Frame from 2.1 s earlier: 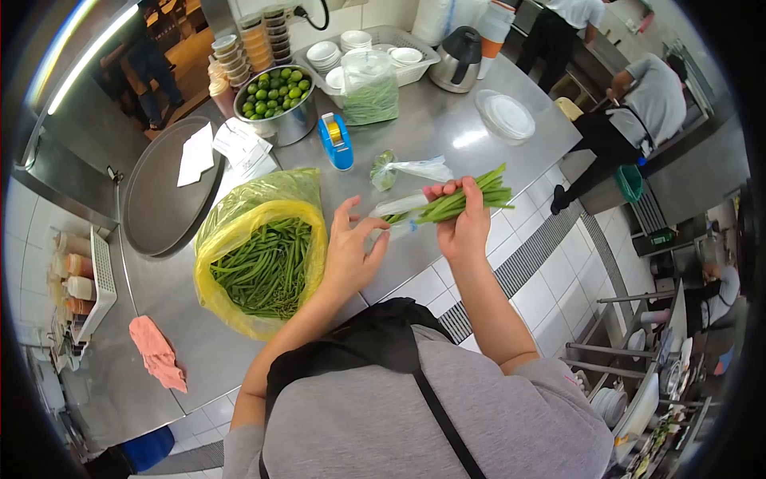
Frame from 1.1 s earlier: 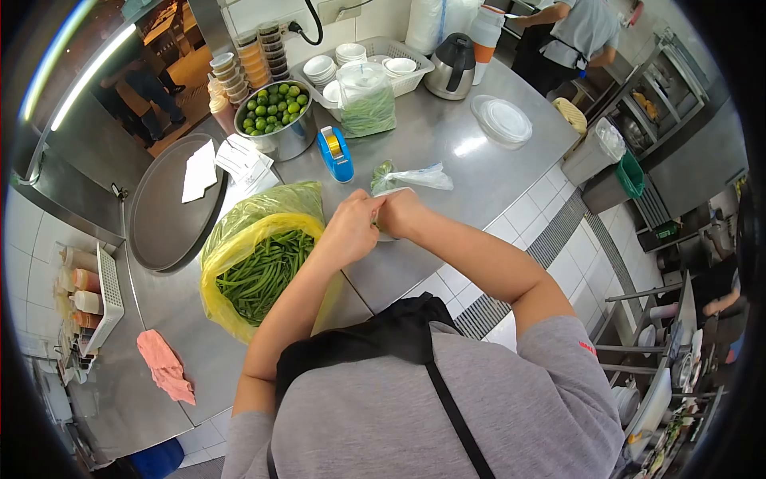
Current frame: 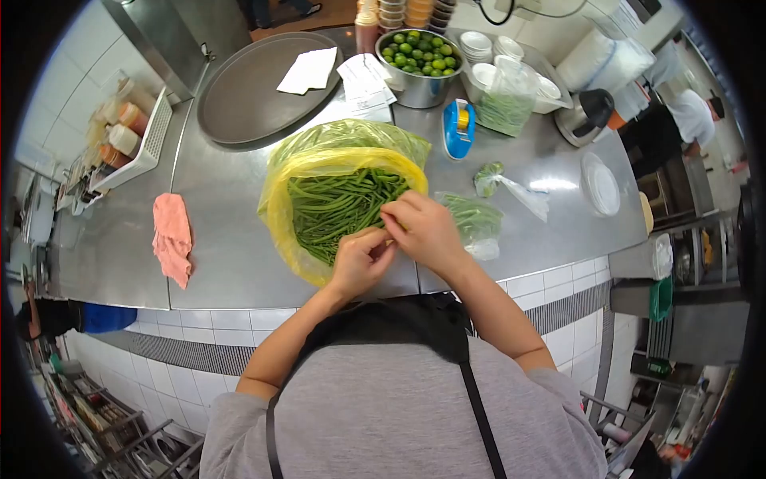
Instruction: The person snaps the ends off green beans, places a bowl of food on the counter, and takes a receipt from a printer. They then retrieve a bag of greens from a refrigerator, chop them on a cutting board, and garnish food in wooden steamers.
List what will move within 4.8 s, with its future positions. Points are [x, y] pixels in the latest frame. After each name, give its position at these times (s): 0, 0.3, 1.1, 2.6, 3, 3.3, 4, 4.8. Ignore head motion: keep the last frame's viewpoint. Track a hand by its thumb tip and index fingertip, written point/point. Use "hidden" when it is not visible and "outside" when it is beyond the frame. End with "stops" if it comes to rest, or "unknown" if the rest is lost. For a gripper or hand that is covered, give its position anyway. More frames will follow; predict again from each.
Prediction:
small handful of green beans: hidden hidden [350, 220] [334, 222] [332, 222] [339, 222] [309, 205] [353, 218]
left hand: [393, 245]/[395, 240] [344, 220]/[342, 202] [354, 233]/[350, 228] [320, 237]/[311, 234] [329, 231]/[322, 222] [348, 226]/[348, 215] [303, 202]/[305, 189] [355, 225]/[349, 215]
right hand: [391, 215]/[393, 208] [368, 204]/[369, 200] [356, 208]/[356, 208] [371, 208]/[365, 200] [362, 218]/[361, 212] [362, 202]/[357, 206] [353, 222]/[356, 216] [376, 213]/[377, 205]

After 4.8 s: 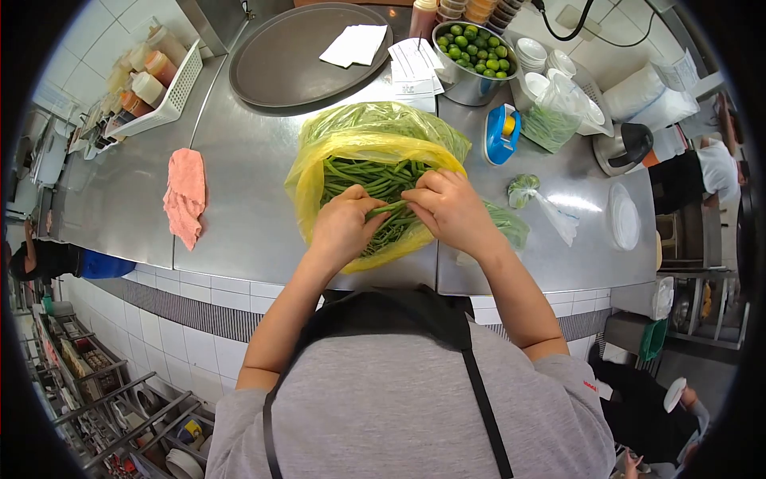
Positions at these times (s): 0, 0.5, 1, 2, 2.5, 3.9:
small clear plastic bag: [507, 229] [507, 229] [507, 229] [507, 229] [504, 250] [477, 222]
small handful of green beans: [387, 208] [385, 198] [351, 178] [432, 268] [503, 322] hidden
left hand: [387, 217]/[382, 204] [392, 206]/[391, 193] [364, 181]/[368, 177] [421, 284]/[445, 224] [471, 276]/[489, 266] [603, 308]/[612, 309]
right hand: [413, 209]/[415, 201] [416, 195]/[420, 195] [390, 222]/[390, 217] [429, 278]/[425, 265] [498, 330]/[513, 322] [637, 223]/[643, 217]

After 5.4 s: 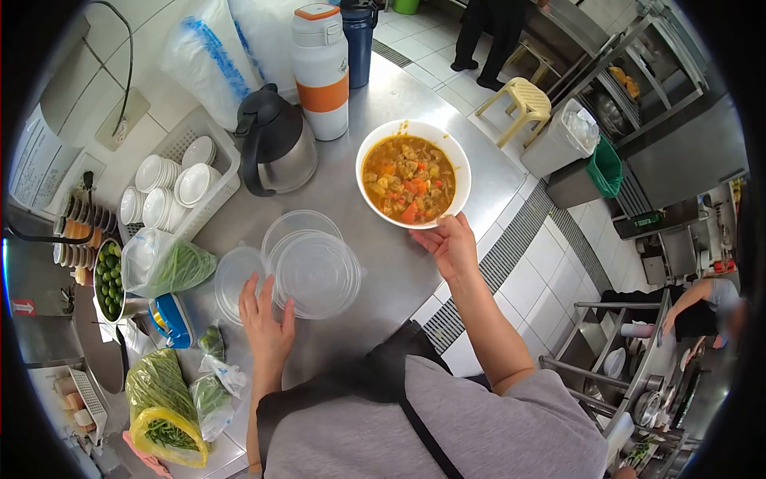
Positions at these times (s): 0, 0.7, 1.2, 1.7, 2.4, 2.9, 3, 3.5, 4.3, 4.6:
large white bowl of stew: [413, 174] [357, 231] [345, 238] stops
stack of clear plastic lids: [314, 268] [267, 257] [254, 258] stops
clear round plastic lid: [244, 283] [232, 303] stops
left hand: [287, 304]/[269, 279] [297, 302]/[286, 281] [289, 304]/[279, 285] [304, 381]/[294, 374] outside outside outside outside outside outside
right hand: [443, 219]/[442, 206] [401, 267]/[403, 246] [401, 258]/[402, 240] [330, 343]/[346, 362] outside outside outside outside unknown

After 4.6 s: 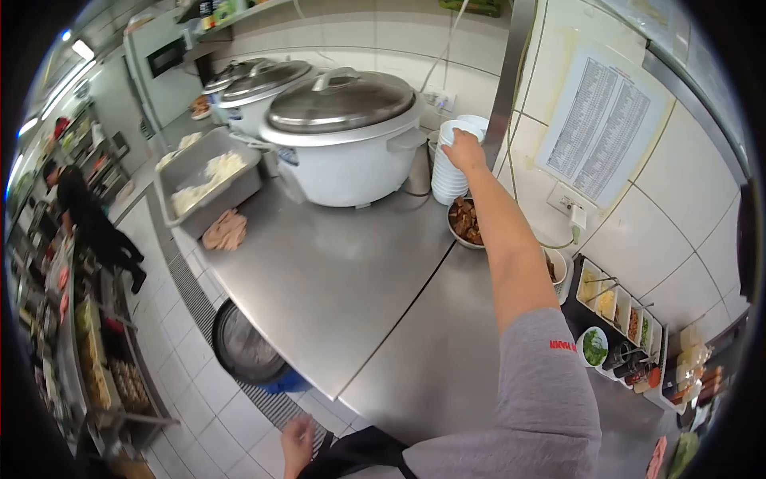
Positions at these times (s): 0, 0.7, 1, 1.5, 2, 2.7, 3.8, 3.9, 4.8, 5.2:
small white bowl: [460, 133] [443, 316] [453, 469] outside hidden hidden hidden hidden hidden hidden
left hand: [311, 429]/[308, 421] [389, 282]/[421, 310] [425, 436]/[438, 434] outside unknown
right hand: [447, 141]/[455, 131] [415, 353]/[422, 353] outside unknown

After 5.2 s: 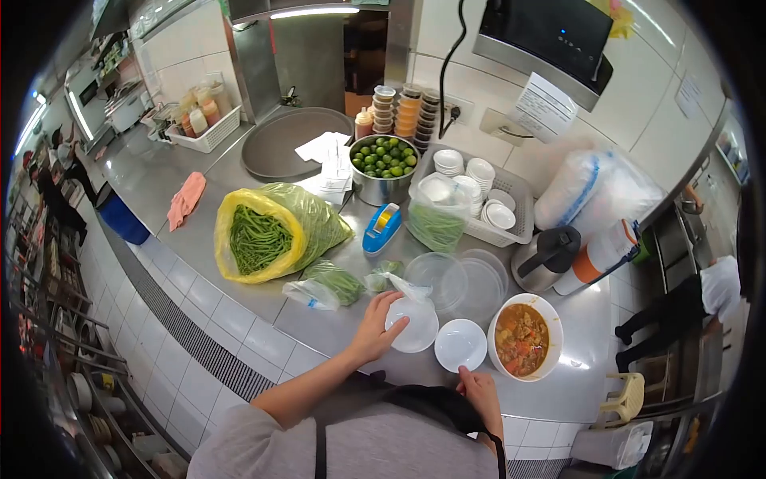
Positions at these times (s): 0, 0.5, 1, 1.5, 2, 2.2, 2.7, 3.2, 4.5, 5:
left hand: [407, 321]/[400, 296] [372, 331]/[365, 302] [425, 350]/[436, 325] [446, 342]/[429, 336] [447, 340]/[433, 335] [447, 340]/[434, 336] [466, 352]/[453, 347] [465, 339]/[449, 335] [380, 226]/[370, 174] [408, 333]/[407, 317]
right hand: [465, 367]/[461, 389] [400, 365]/[396, 360] [448, 377]/[444, 374] [511, 405]/[508, 404] [545, 384]/[541, 370] [559, 388]/[557, 380] [553, 386]/[547, 381] [547, 393]/[546, 390] [542, 390]/[541, 391] [541, 388]/[538, 392]

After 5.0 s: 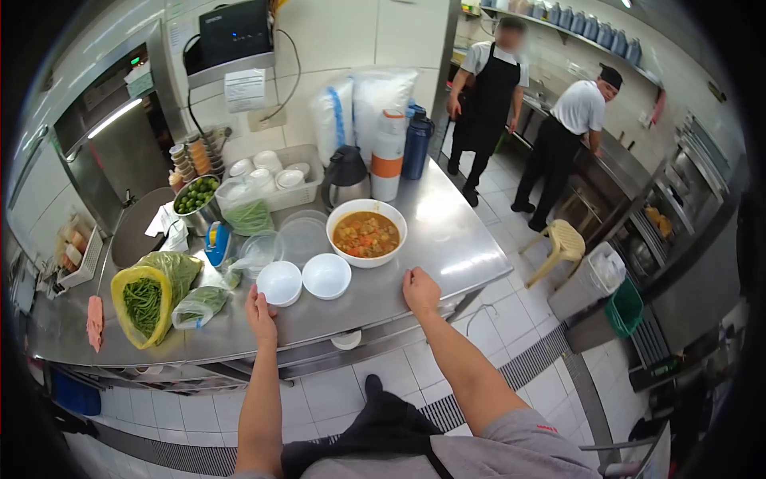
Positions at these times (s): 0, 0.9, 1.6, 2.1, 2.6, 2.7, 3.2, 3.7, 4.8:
large white bowl of stew: [366, 232] [368, 229] [414, 211] stops
small white bowl: [327, 275] [327, 275] [327, 275] [328, 276] [410, 259] stops
small white bowl: [279, 284] [279, 284] [279, 284] [278, 280] [357, 255] stops
left hand: [258, 295]/[255, 286] [318, 215]/[316, 231] [380, 215]/[366, 212] [301, 294]/[301, 281] [380, 266]/[378, 257] [370, 254]/[366, 234] [267, 217]/[267, 222] [314, 240]/[309, 231] [263, 268]/[257, 265]
right hand: [410, 272]/[414, 277] [422, 216]/[410, 225] [462, 190]/[454, 196] [358, 285]/[353, 281] [435, 266]/[431, 259] [443, 249]/[441, 241] [467, 220]/[467, 222] [465, 220]/[463, 216] [371, 70]/[363, 66]

